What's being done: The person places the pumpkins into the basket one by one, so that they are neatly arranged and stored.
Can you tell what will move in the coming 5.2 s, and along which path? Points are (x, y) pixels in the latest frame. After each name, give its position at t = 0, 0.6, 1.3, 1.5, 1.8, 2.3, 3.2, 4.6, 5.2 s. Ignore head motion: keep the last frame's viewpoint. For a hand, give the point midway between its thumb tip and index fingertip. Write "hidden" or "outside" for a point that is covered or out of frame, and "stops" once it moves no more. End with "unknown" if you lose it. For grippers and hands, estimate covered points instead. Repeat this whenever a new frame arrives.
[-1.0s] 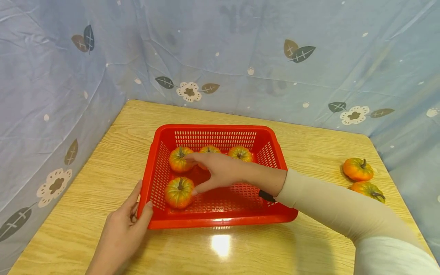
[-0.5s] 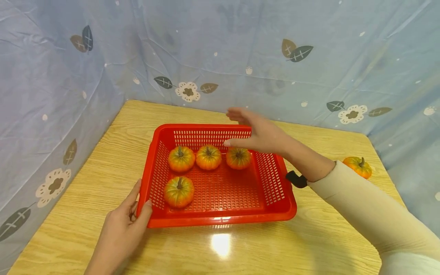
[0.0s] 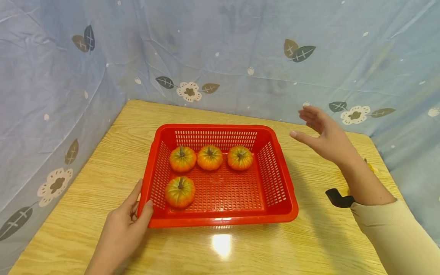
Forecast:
small orange-green pumpkin: (367, 193) (367, 193) (367, 193) (367, 193) (365, 192) (365, 191) (332, 148) (237, 138) (211, 172)
right hand: (299, 120) (362, 152) (377, 183) (375, 185) (371, 187) (370, 189) (334, 143) (233, 140) (208, 176)

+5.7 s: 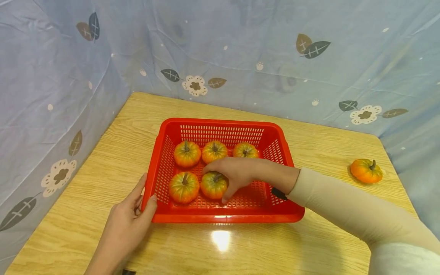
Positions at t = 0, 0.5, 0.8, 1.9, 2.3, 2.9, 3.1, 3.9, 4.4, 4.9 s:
right hand: (213, 188) (214, 190) (211, 189) (245, 135) (297, 122) (387, 141) (396, 154) (381, 164) (373, 162) (371, 165)

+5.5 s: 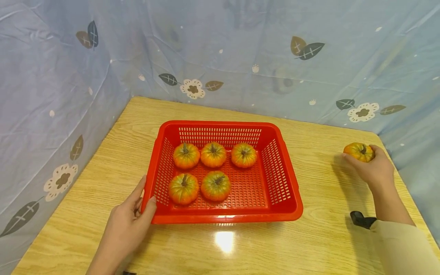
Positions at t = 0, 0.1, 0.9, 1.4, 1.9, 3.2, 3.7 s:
small orange pumpkin: (359, 153) (356, 149) (324, 124) (296, 124) (270, 138) (247, 179) (244, 182)
right hand: (364, 150) (361, 146) (325, 118) (296, 121) (268, 138) (245, 180) (244, 186)

